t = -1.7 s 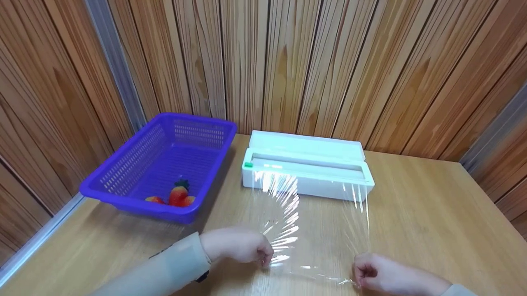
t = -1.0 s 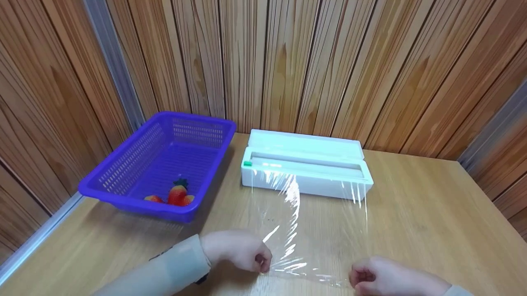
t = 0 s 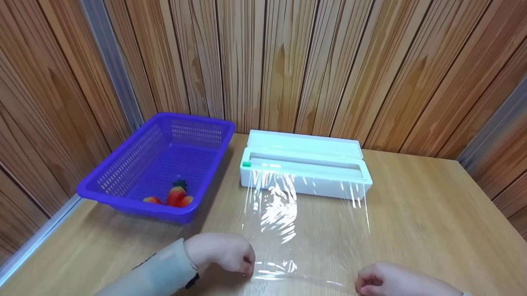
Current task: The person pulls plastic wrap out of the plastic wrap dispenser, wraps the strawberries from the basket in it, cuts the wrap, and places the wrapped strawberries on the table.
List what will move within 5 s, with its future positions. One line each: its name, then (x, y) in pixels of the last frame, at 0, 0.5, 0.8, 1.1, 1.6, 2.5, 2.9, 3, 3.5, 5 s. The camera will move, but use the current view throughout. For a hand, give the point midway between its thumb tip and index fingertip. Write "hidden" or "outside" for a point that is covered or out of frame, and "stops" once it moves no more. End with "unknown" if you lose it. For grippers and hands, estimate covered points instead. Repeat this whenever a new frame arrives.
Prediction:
left hand: (253, 272) (267, 256) (307, 270) (306, 279) (305, 283) (296, 281) (273, 276) (260, 272) (247, 213) (187, 198)
right hand: (363, 293) (363, 293) (364, 295) (367, 291) (376, 267) (303, 271) stops

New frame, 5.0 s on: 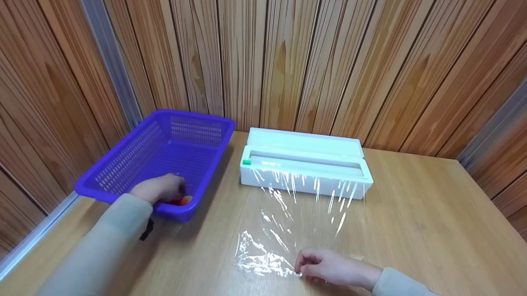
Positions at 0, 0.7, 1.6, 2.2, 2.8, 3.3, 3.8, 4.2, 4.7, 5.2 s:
clear plastic wrap sheet: (305, 227) (304, 228) (306, 227) (306, 222) (306, 224) (306, 222) (306, 216) (306, 212) stops
red strawberry with green leaves: (175, 197) (175, 193) (294, 210) (304, 233) (312, 253) (311, 246) (311, 245) stops
left hand: (186, 196) (191, 179) (303, 211) (325, 248) (321, 253) (317, 248) (315, 246) (316, 238) (313, 240) (307, 240)
right hand: (302, 273) (303, 273) (301, 278) (298, 283) (301, 281) (309, 270) (313, 261) (310, 252) (314, 238) (314, 234)

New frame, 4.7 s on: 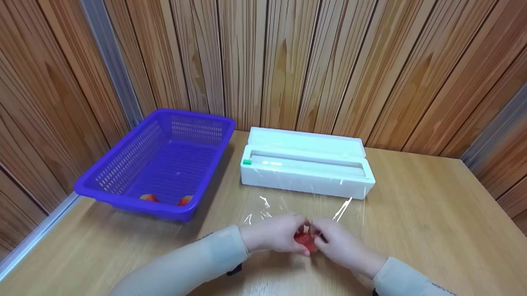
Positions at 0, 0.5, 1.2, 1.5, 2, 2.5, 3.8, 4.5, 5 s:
clear plastic wrap sheet: (306, 210) (306, 209) (306, 211) (306, 210) (306, 209) (306, 208) (305, 208) (310, 200) (307, 194)
red strawberry with green leaves: (307, 241) (309, 243) (311, 244) (312, 244) (306, 244) (303, 240) (309, 232) (309, 228) (310, 224)
left hand: (314, 240) (309, 240) (313, 241) (314, 240) (313, 240) (291, 238) (231, 213) (309, 220) (312, 218)
right hand: (316, 239) (315, 234) (332, 245) (343, 239) (307, 245) (308, 242) (309, 234) (311, 226) (313, 217)

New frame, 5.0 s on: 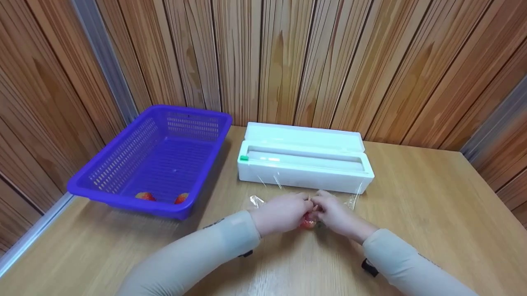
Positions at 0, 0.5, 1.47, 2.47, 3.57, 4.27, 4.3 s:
clear plastic wrap sheet: (305, 190) (305, 187) (302, 188) (303, 189) (300, 191) (276, 197) (276, 197)
red strawberry with green leaves: (309, 220) (307, 213) (304, 206) (305, 206) (302, 208) (292, 213) (292, 213)
right hand: (311, 213) (313, 211) (310, 209) (310, 210) (307, 209) (253, 164) (251, 163)

